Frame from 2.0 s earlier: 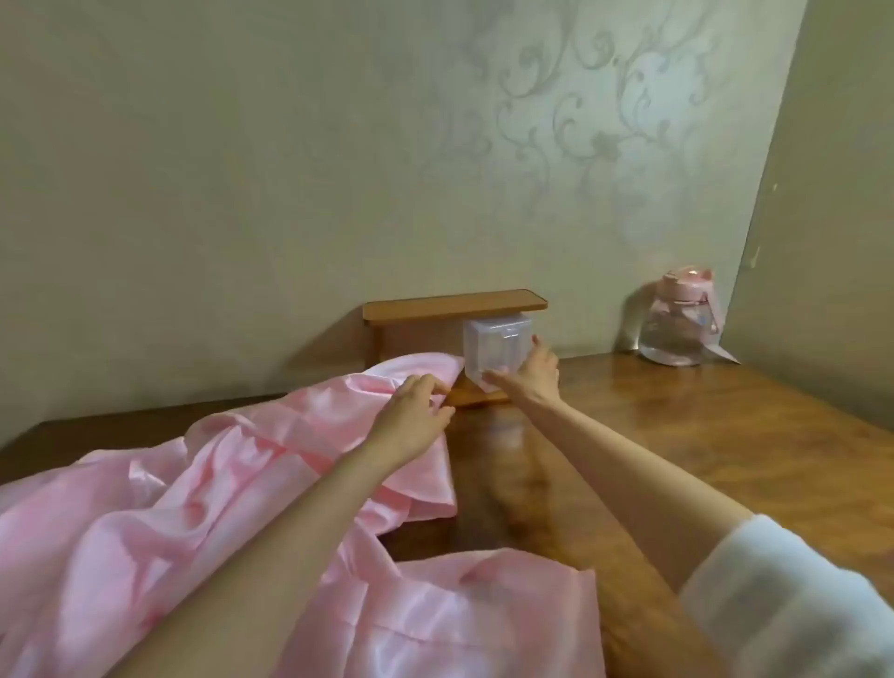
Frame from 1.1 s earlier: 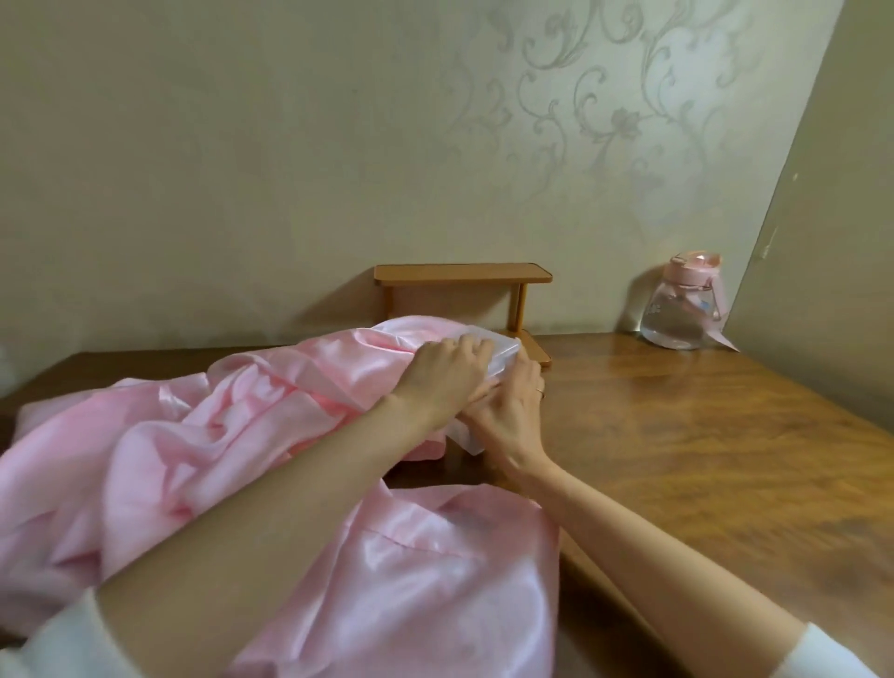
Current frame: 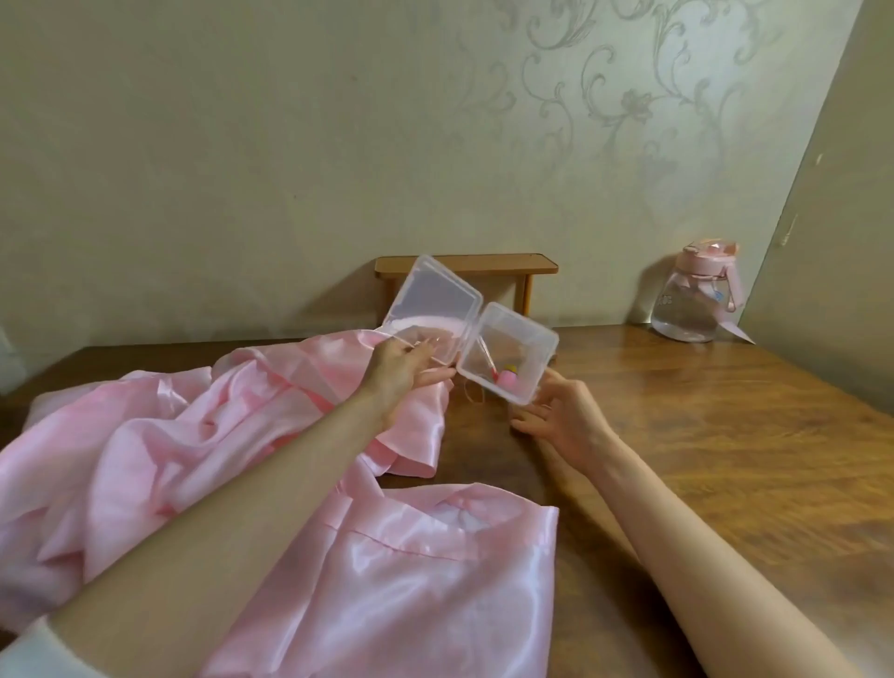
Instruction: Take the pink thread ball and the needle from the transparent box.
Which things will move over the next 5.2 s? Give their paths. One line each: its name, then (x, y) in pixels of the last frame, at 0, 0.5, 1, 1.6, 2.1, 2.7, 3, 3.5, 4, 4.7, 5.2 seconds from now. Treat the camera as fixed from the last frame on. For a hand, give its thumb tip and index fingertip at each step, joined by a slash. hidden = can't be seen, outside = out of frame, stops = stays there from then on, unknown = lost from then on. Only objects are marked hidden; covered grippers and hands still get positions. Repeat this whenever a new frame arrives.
transparent plastic box with hinged lid: (506, 354) (513, 373) (516, 359) (500, 355) (517, 318) (512, 361) (561, 344) (542, 343) stops
pink thread spool: (507, 380) (506, 408) (504, 434) (482, 437) (482, 437) (482, 437) (482, 437) (482, 437) (482, 437) (482, 437) (482, 424)
red-handled seam ripper: (487, 356) (508, 409) (528, 459) (539, 481) stops
clear seam ripper cap: hidden hidden (522, 484) (537, 496) stops
small gold bell: (511, 369) (490, 425) (471, 478) stops
left hand: (437, 346)/(450, 341) (467, 386)/(477, 376) (482, 410)/(481, 394) (445, 364)/(452, 360) (456, 312)/(463, 305) (522, 363)/(521, 318) (446, 334)/(447, 330) (357, 380)/(365, 375) (349, 422)/(339, 449) (374, 457)/(364, 473) (383, 463)/(377, 473)
right hand: (525, 397)/(516, 363) (529, 404)/(527, 380) (526, 413)/(523, 396) (523, 388)/(518, 366) (523, 372)/(538, 324) (488, 396)/(569, 304) (528, 355)/(620, 303) (545, 371)/(611, 321) (409, 464)/(401, 467) (387, 493)/(389, 492) (472, 426)/(484, 424)

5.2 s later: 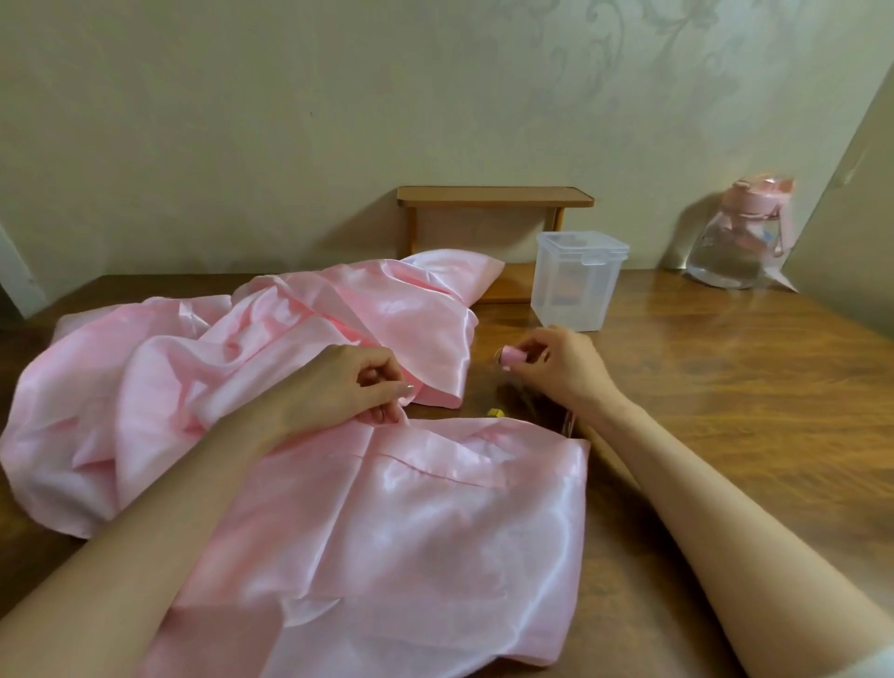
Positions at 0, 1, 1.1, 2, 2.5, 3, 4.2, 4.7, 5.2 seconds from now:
pink thread spool: (511, 358) (618, 286) (621, 285) (595, 318) (588, 319) (553, 289) (545, 315) hidden hidden
left hand: (412, 389)/(406, 399) (387, 325)/(387, 342) (372, 325)/(371, 343) (237, 247)/(245, 253) (213, 241)/(206, 245) (352, 208)/(350, 173) (493, 262)/(500, 282) (528, 100)/(525, 131) unknown
right hand: (500, 360)/(512, 359) (616, 283)/(601, 279) (619, 283)/(609, 275) (589, 297)/(579, 295) (583, 314)/(578, 306) (556, 292)/(539, 273) (531, 325)/(525, 309) (525, 321)/(509, 305) unknown

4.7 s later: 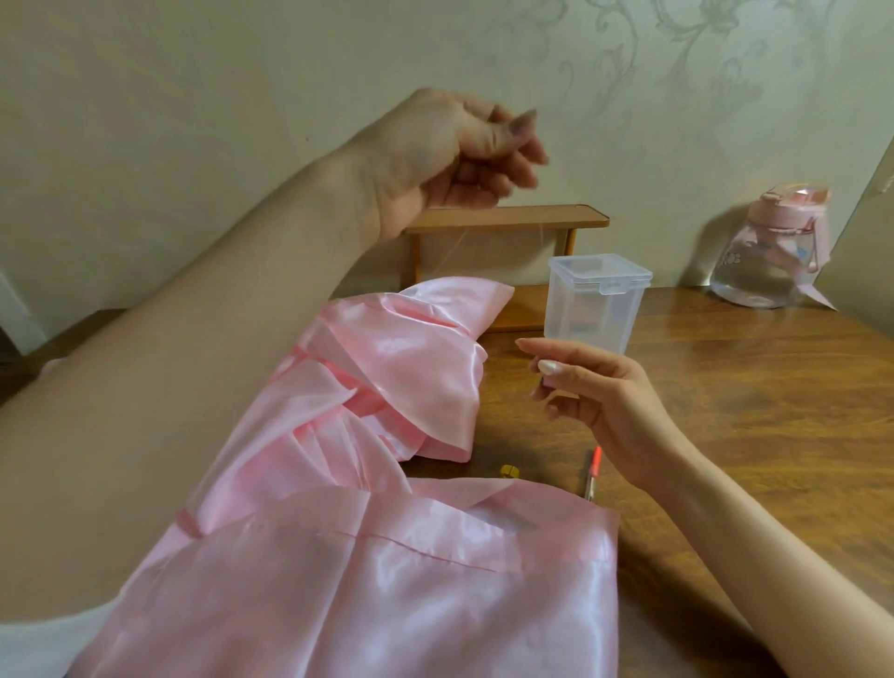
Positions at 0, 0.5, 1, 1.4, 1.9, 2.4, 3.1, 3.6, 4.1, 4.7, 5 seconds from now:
pink thread spool: hidden hidden hidden hidden hidden hidden (619, 394) (607, 404) (685, 473) stops
red-handled seam ripper: (594, 471) (594, 471) (594, 471) (594, 471) (594, 471) (594, 471) (594, 471) (594, 471) (582, 419) (586, 405) (578, 404)
clear seam ripper cap: (590, 488) (590, 488) (590, 488) (590, 488) (590, 488) (590, 488) (590, 488) (590, 488) (564, 416) (571, 401) (572, 399)

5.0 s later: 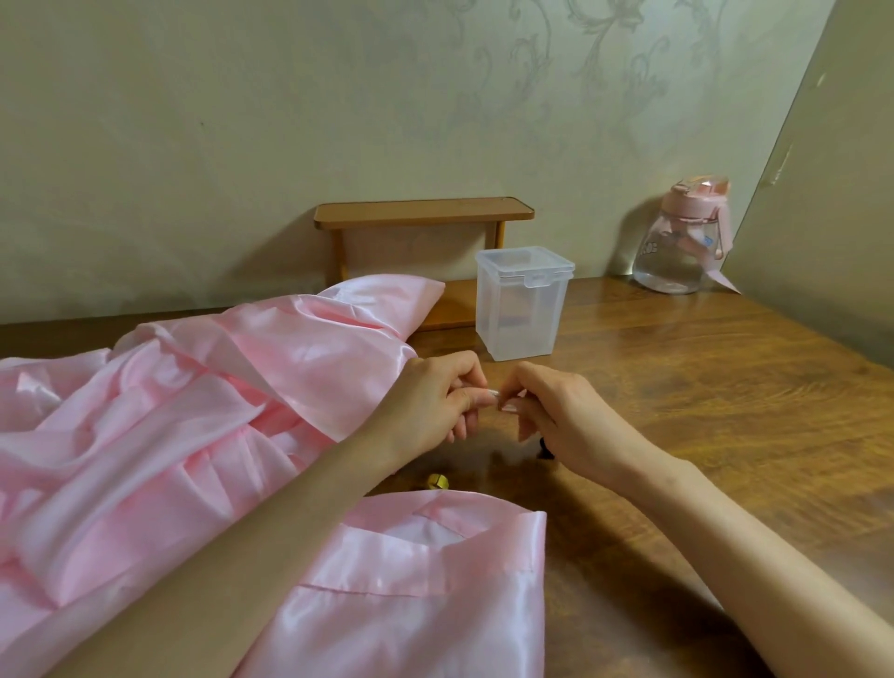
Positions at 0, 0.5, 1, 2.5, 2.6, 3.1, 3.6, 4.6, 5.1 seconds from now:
red-handled seam ripper: (506, 401) (519, 399) (532, 397) (529, 426) (535, 416) (540, 385) (523, 376) (535, 402) (536, 370)
clear seam ripper cap: (499, 397) (502, 395) (504, 392) (575, 381) stops
left hand: (493, 388)/(488, 396) (488, 384)/(485, 393) (472, 395)/(469, 397) (480, 401)/(487, 394) (484, 405)/(494, 405) (487, 350)/(500, 360) (482, 359)/(496, 364) (495, 375)/(502, 372) (477, 399)/(483, 407)
right hand: (505, 398)/(501, 403) (490, 402)/(486, 394) (530, 398)/(524, 403) (501, 411)/(494, 432) (508, 405)/(501, 423) (527, 375)/(515, 380) (514, 389)/(519, 378) (517, 388)/(528, 395) (521, 380)/(520, 380)

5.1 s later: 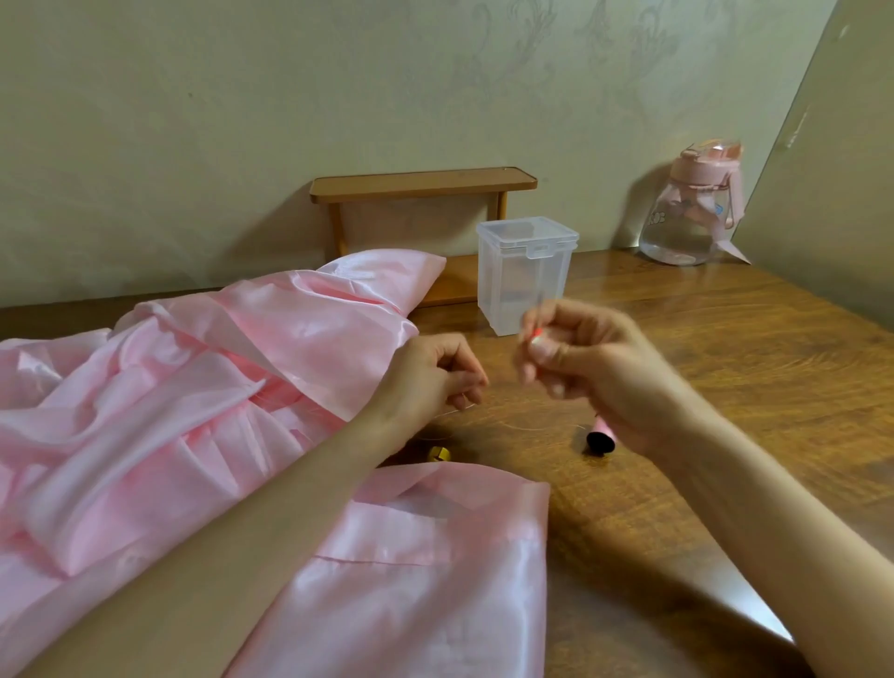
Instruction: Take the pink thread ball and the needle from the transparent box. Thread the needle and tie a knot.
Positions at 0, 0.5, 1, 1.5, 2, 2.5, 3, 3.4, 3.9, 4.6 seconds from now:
red-handled seam ripper: (536, 335) (545, 360) (534, 375) (517, 398) (517, 398) (517, 398) (482, 438) hidden hidden (531, 393)
left hand: (479, 372)/(485, 380) (478, 367)/(491, 367) (492, 355)/(505, 349) (492, 337)/(487, 287) (499, 343)/(501, 295) (490, 376)/(491, 379) (442, 338)/(444, 348) (372, 357)/(375, 370) (364, 348)/(366, 361) (392, 389)/(392, 401)
right hand: (523, 350)/(522, 350) (544, 364)/(535, 354) (487, 399)/(471, 365) (593, 379)/(587, 340) (490, 375)/(500, 368) (493, 369)/(501, 367) (468, 421)/(491, 412) (497, 388)/(510, 394) (447, 490)/(471, 442) (539, 397)/(552, 387)

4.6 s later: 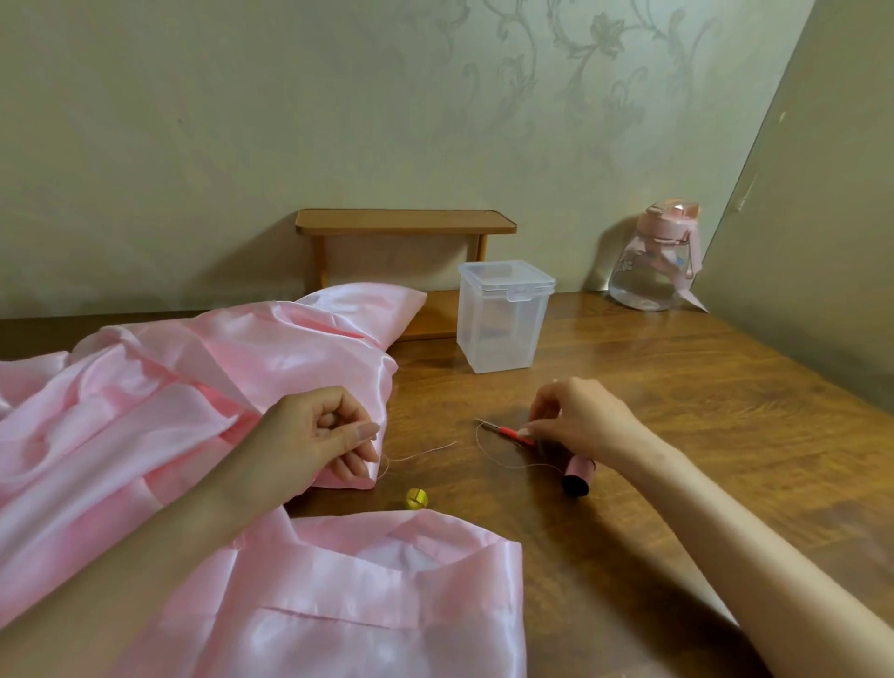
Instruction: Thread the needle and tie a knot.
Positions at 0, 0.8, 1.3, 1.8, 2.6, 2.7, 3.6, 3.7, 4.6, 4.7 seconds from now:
red-handled seam ripper: (508, 433) (467, 471) (467, 471) (467, 471) (467, 471) (467, 471) (469, 476) (479, 474) hidden hidden
clear seam ripper cap: (547, 388) (540, 380) (552, 356) (546, 371) (536, 400) stops
pink satin garment: (210, 454) (210, 454) (210, 454) (210, 454) (208, 521) (201, 525) (205, 502) (203, 504) (203, 503) (200, 511)
left hand: (371, 428)/(371, 440) (375, 440)/(373, 452) (372, 449)/(370, 460) (346, 429)/(337, 442) (276, 378)/(288, 388) (263, 362)/(274, 373) (218, 326)/(229, 329) (194, 319)/(198, 323) (252, 350)/(259, 367) (249, 345)/(255, 361)
right hand: (515, 437)/(527, 427) (528, 387)/(528, 373) (544, 364)/(546, 345) (483, 407)/(493, 406) (345, 612)/(353, 523) (348, 613)/(347, 527) (434, 459)/(440, 436) (445, 475)/(459, 445) (393, 503)/(399, 470) (400, 511)/(395, 493)

